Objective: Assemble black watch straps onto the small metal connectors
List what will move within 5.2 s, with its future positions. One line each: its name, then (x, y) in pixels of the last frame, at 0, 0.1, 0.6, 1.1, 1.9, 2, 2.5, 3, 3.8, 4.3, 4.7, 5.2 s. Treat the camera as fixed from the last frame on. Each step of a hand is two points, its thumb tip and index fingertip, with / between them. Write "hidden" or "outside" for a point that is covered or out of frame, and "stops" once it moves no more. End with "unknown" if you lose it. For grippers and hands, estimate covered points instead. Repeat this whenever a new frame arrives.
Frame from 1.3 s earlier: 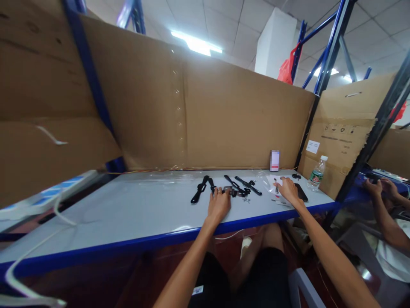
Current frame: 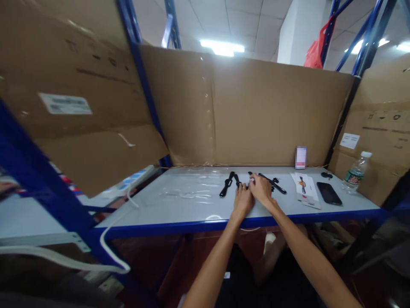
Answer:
black watch strap: (237, 180) (237, 180) (237, 180) (237, 180) (240, 184) (240, 183) (235, 185) (233, 185) (238, 184) (234, 188) (234, 188) (238, 182)
left hand: (252, 194)/(251, 184) (250, 194)/(249, 185) (256, 195)/(254, 188) (261, 207)/(261, 196) (245, 203)/(239, 194) (245, 203)/(238, 194) (244, 202)/(237, 194) (240, 197)/(233, 187) (241, 200)/(239, 186) (200, 203)/(197, 191) (205, 193)/(202, 183) (239, 191)/(241, 182)
right hand: (252, 181)/(252, 178) (269, 186)/(268, 181) (274, 198)/(274, 190) (274, 202)/(271, 194) (284, 198)/(283, 190) (284, 199)/(282, 190) (283, 199)/(282, 191) stops

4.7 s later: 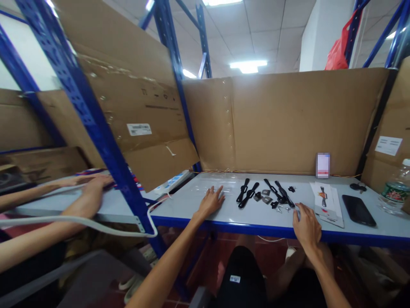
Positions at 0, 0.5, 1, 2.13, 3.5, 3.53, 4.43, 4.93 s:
left hand: (223, 196)/(221, 186) (253, 197)/(255, 188) (267, 192)/(267, 184) (286, 198)/(290, 193) (279, 197)/(285, 196) (279, 200)/(285, 198) (282, 222)/(287, 218) (278, 214)/(280, 205)
right hand: (297, 210)/(296, 204) (297, 210)/(295, 204) (295, 210)/(292, 204) (297, 210)/(293, 204) (293, 211)/(291, 204) (293, 211)/(291, 204) (292, 216)/(284, 209) (295, 214)/(289, 205)

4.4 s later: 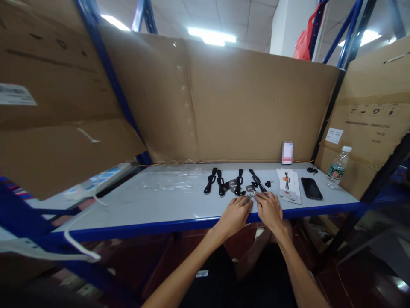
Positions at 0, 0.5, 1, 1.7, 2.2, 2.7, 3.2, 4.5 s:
black watch strap: (239, 181) (239, 181) (240, 178) (241, 172) (225, 187) (224, 189) (223, 188) (221, 186)
left hand: (249, 209)/(255, 204) (246, 202)/(248, 193) (244, 183)/(243, 177) (242, 174)/(242, 171) (230, 192)/(228, 190) (230, 193)/(228, 192) (230, 192)/(227, 191) (226, 190)/(226, 190)
right hand: (259, 201)/(252, 196) (262, 200)/(257, 192) (261, 199)/(257, 192) (261, 200)/(258, 192) (262, 200)/(258, 193) (263, 199)/(258, 197) (246, 194)/(245, 186) (248, 188)/(248, 188)

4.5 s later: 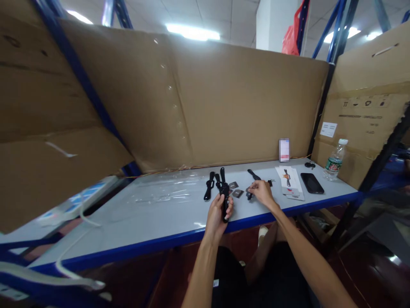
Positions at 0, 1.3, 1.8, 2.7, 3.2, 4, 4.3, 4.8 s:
small black connector: hidden hidden hidden (259, 188) (265, 189) (275, 191) stops
right hand: (250, 189)/(250, 189) (278, 189)/(275, 189) (253, 188)/(252, 186) (261, 184)/(261, 186) (275, 191)/(272, 191) (249, 187)/(246, 187) (251, 180)/(248, 176) (251, 191)/(253, 191)

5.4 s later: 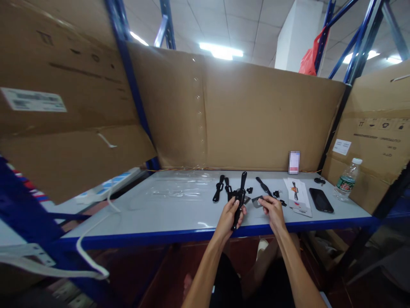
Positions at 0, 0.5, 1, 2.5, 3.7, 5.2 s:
black watch strap: (240, 197) (240, 195) (244, 197) (248, 199) (249, 202) (241, 198)
small square metal plate: (258, 202) (259, 198) (254, 203) (247, 200) (247, 202) (240, 197)
left hand: (243, 199)/(242, 202) (243, 198)/(241, 202) (246, 199)/(244, 205) (249, 201)/(249, 206) (252, 205)/(251, 209) (245, 200)/(242, 205)
right hand: (258, 198)/(260, 200) (259, 200)/(262, 196) (252, 201)/(252, 202) (253, 202)/(255, 205) (254, 203)/(255, 207) (300, 201)/(296, 203)

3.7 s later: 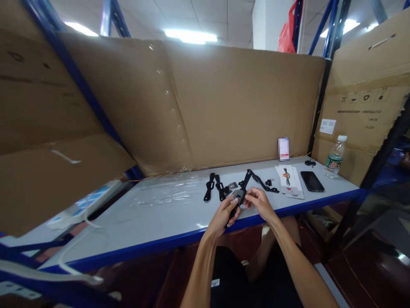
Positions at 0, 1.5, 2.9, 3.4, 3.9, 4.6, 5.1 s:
black watch strap: (239, 196) (231, 193) stops
small square metal plate: (238, 196) (229, 193) (231, 194) (232, 192) (234, 192) (231, 193) (230, 193)
left hand: (242, 198)/(243, 202) (234, 194)/(233, 199) stops
right hand: (245, 196)/(246, 199) (290, 186)/(288, 188) (278, 188)/(275, 189) (273, 193)/(269, 195) outside (275, 186)/(272, 187) (270, 192)/(271, 192)

